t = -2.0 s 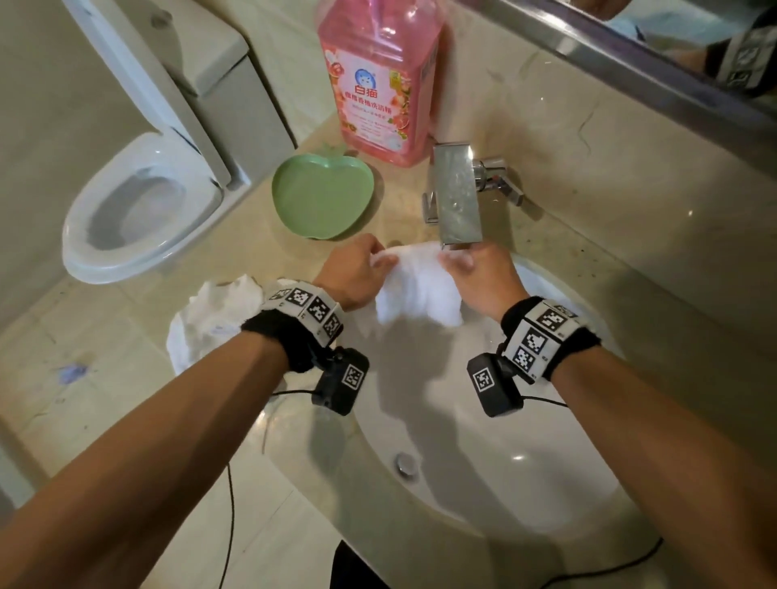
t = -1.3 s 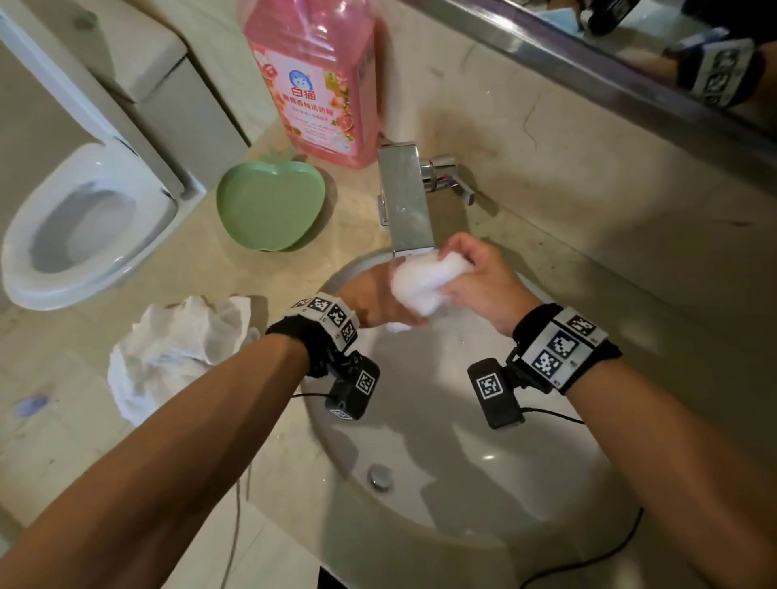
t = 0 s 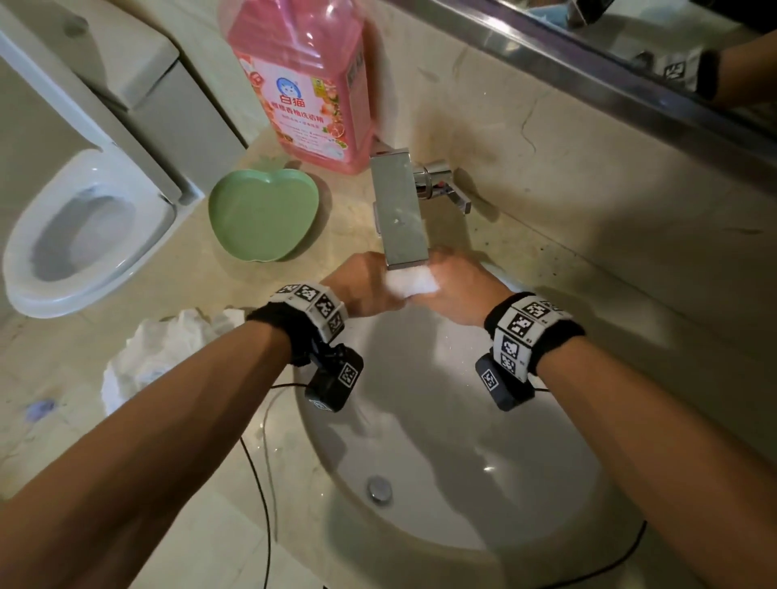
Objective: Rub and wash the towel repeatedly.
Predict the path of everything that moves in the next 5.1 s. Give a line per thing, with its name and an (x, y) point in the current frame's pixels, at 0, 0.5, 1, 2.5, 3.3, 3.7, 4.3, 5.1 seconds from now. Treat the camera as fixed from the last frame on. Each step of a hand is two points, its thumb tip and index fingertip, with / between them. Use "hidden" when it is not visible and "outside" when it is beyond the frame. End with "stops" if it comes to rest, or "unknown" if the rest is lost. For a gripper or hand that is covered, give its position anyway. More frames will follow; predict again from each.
small white towel with red logo: (410, 282) (369, 291) (425, 284) (420, 292) (394, 301) (427, 301) (395, 308) (427, 289)
left hand: (404, 301)/(394, 286) (377, 299)/(349, 288) (399, 289)/(405, 273) (407, 297)/(399, 281) (380, 275)/(387, 276) (404, 263)/(414, 258) (375, 287)/(383, 271) (410, 290)/(414, 272)
right hand: (404, 296)/(403, 272) (384, 288)/(371, 276) (422, 305)/(429, 270) (426, 297)/(421, 291) (405, 310)/(400, 274) (435, 302)/(438, 287) (421, 286)/(410, 270) (430, 311)/(431, 270)

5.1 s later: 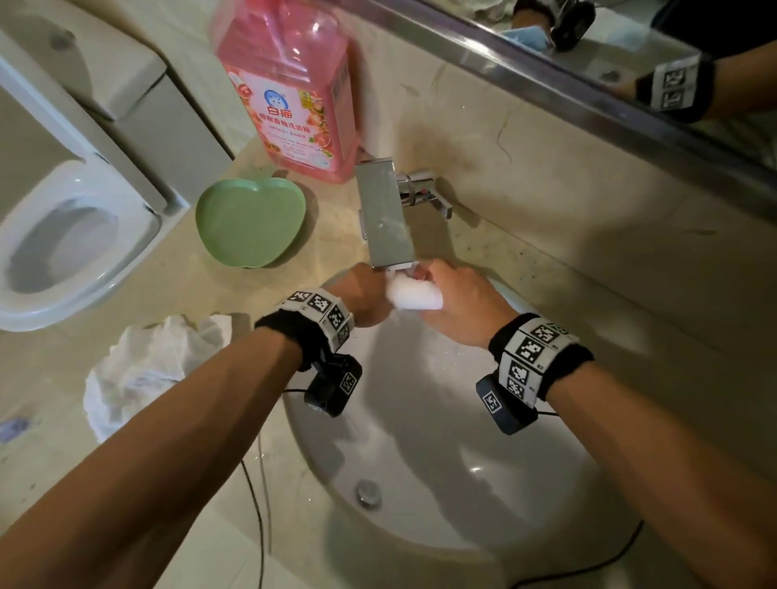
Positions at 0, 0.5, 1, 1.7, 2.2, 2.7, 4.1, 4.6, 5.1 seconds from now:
small white towel with red logo: (413, 293) (391, 294) (411, 298) (372, 305) (368, 300) (393, 304) (405, 307) (412, 303) (378, 312)
left hand: (396, 294)/(400, 277) (372, 306)/(378, 277) (399, 301)/(394, 287) (359, 310)/(348, 265) (360, 293)/(357, 268) (374, 280)/(362, 277) (391, 269)/(396, 272) (408, 259)/(399, 255) (341, 273)/(337, 283)
right hand: (416, 314)/(416, 274) (379, 324)/(384, 295) (413, 310)/(416, 307) (370, 309)/(366, 283) (377, 302)/(372, 275) (411, 283)/(416, 273) (420, 291)/(441, 293) (432, 303)/(445, 276) (431, 285)/(446, 307)

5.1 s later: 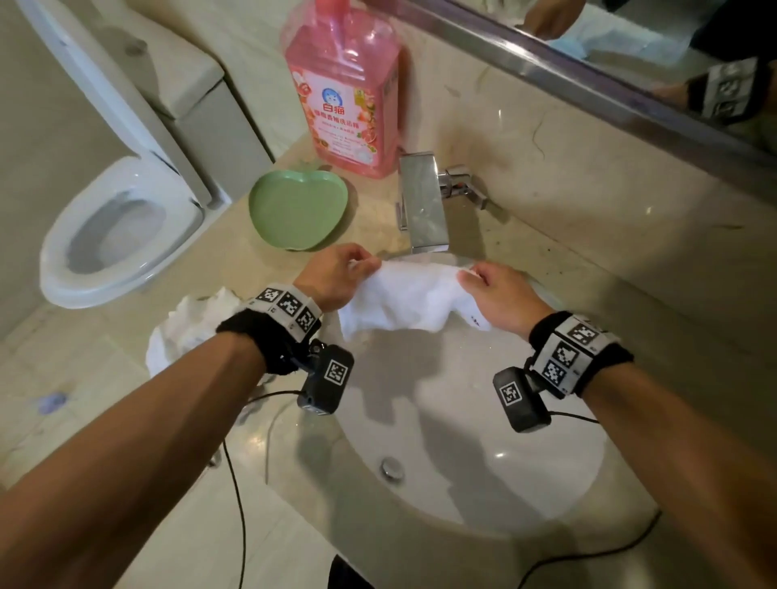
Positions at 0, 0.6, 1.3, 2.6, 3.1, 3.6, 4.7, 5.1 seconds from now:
small white towel with red logo: (410, 295) (456, 279) (397, 294) (409, 284) (441, 284) (397, 297) (422, 318) (427, 303)
left hand: (378, 256)/(374, 266) (411, 249)/(414, 261) (378, 272)/(367, 283) (386, 259)/(392, 262) (415, 244)/(425, 252) (382, 267)/(388, 278) (434, 286)/(416, 294) (418, 290)/(408, 282)
right hand: (462, 272)/(475, 294) (496, 234)/(496, 251) (425, 258)/(428, 264) (440, 241)/(438, 256) (470, 264)/(464, 262) (407, 271)/(417, 286) (425, 305)/(419, 293) (452, 281)/(429, 277)

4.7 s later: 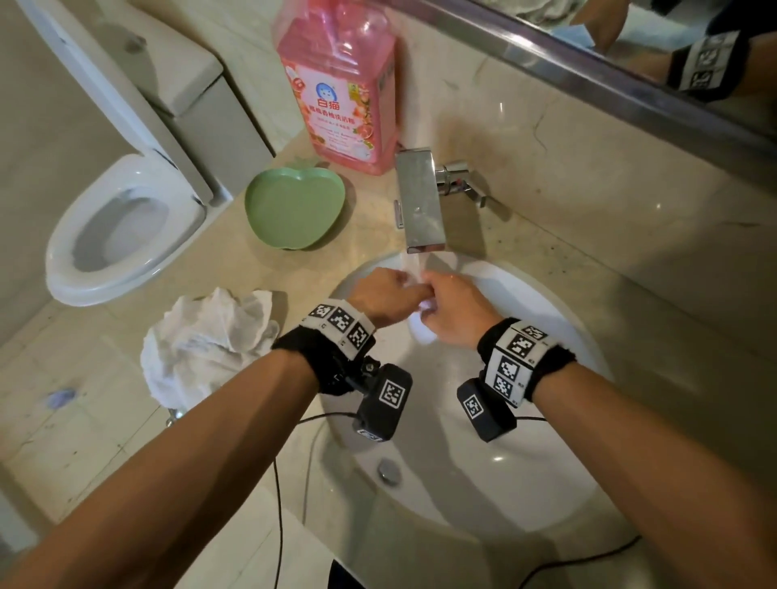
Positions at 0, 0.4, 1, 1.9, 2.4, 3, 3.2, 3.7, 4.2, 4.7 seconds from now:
small white towel with red logo: (420, 318) (425, 303) (417, 277) (431, 284) (431, 292) (414, 283) (408, 278) (421, 286) (405, 286) (412, 298)
left hand: (432, 287)/(415, 294) (416, 290)/(406, 282) (409, 282)/(417, 275) (413, 284)/(408, 266) (421, 285)/(419, 278) (416, 286)/(409, 268) (402, 295)/(396, 272) (414, 262)/(428, 248) (394, 259)/(395, 264) (397, 299)/(400, 286)
right hand: (423, 306)/(417, 293) (451, 281)/(427, 277) (416, 279)/(411, 251) (412, 311)/(426, 285) (434, 299)/(441, 289) (417, 292)/(403, 267) (410, 293)/(411, 255) (429, 286)/(438, 265) (438, 290)/(438, 267) (463, 275)/(422, 277)

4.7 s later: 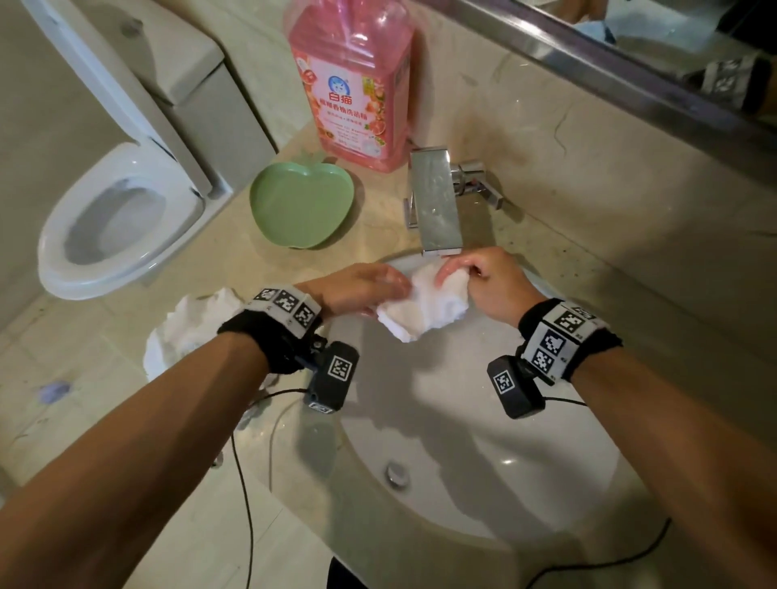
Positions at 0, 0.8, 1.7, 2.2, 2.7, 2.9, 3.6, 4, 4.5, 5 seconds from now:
small white towel with red logo: (424, 301) (430, 284) (451, 285) (442, 277) (413, 289) (415, 290) (428, 299) (426, 290) (432, 283) (437, 280)
left hand: (409, 303)/(411, 289) (397, 280)/(414, 252) unknown
right hand: (475, 278)/(435, 280) (440, 307)/(440, 274) (447, 292)/(442, 279) (439, 297)/(441, 253) (430, 299)/(424, 265) (431, 299)/(432, 258) (442, 300)/(425, 281) (438, 278)/(443, 264) (414, 306)/(436, 257) (456, 292)/(440, 254)

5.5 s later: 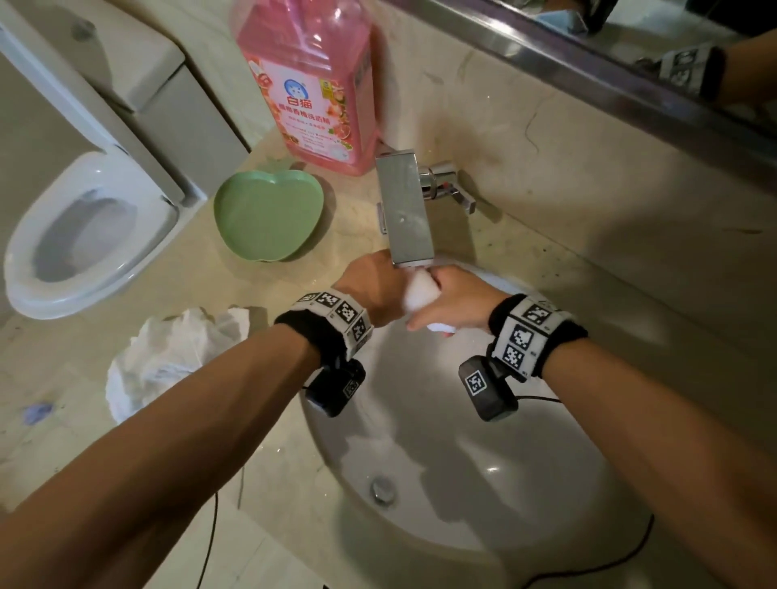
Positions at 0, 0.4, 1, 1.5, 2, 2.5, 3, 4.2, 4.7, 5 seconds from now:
small white towel with red logo: (421, 293) (417, 292) (397, 289) (395, 307) (410, 301) (409, 302) (418, 317) (385, 297) (371, 302) (407, 301)
left hand: (414, 290)/(416, 277) (413, 288)/(410, 285) (390, 303)/(387, 258) (385, 297)/(383, 259) (402, 297)/(394, 293) (405, 317)/(400, 284) (419, 285)/(420, 291) (351, 262)/(364, 265) (342, 276)/(352, 285) (382, 280)/(385, 287)
right hand: (405, 325)/(410, 296) (416, 293)/(418, 291) (402, 295)/(399, 278) (417, 301)/(421, 290) (434, 292)/(438, 279) (433, 291)/(425, 279) (452, 310)/(436, 302) (428, 296)/(443, 304) (392, 260)/(396, 273) (420, 264)/(430, 290)

